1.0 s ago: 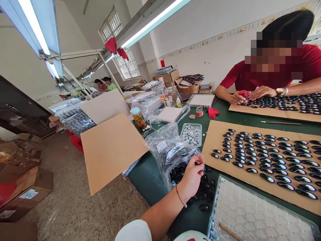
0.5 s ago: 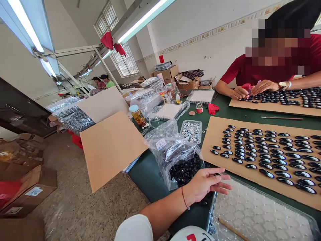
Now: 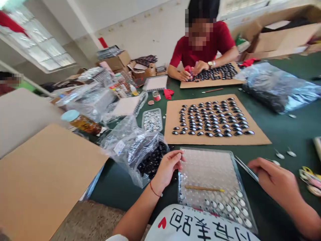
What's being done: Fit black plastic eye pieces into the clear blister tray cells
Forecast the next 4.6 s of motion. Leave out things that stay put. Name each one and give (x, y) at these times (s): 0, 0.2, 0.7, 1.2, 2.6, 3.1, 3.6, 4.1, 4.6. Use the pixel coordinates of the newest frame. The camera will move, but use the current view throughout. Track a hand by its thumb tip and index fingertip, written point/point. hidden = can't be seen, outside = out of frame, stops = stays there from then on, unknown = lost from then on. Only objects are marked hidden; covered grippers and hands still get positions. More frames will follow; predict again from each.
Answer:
wooden pick-up stick with yellow tip: (204, 189) (204, 189) (204, 189) (200, 178) (221, 157) (233, 172) (231, 174) (241, 166) (248, 168)
black oval plastic eye piece: (180, 155) (182, 153) (183, 153) (184, 153) (185, 160) (196, 174) (195, 169) (190, 165) (191, 165)
left hand: (181, 154)/(185, 153) (182, 151)/(185, 151) (184, 151)/(187, 150) (185, 152)/(188, 151) (194, 162)/(196, 159) (209, 178)/(210, 168) (205, 170)/(205, 168) (203, 167)/(204, 163) (203, 166)/(203, 161)
right hand: (261, 168)/(251, 169) (260, 167)/(249, 167) (226, 178)/(221, 174) (220, 189)/(208, 181) (202, 167)/(202, 163) (215, 184)/(212, 175) (217, 182)/(213, 175) (226, 171)/(222, 167) (236, 168)/(227, 168)

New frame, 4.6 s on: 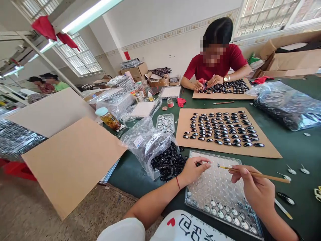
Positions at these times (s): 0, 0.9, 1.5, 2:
wooden pick-up stick with yellow tip: (255, 174) (240, 176) (233, 175) (232, 174)
black oval plastic eye piece: (200, 163) (211, 171) (211, 168) (210, 168)
left hand: (210, 164)/(211, 162) (219, 180)/(217, 176) (217, 175)/(217, 169) (217, 174)/(217, 168)
right hand: (241, 167)/(233, 168) (228, 173)/(223, 174) (223, 172)/(222, 175) (223, 172)/(223, 175)

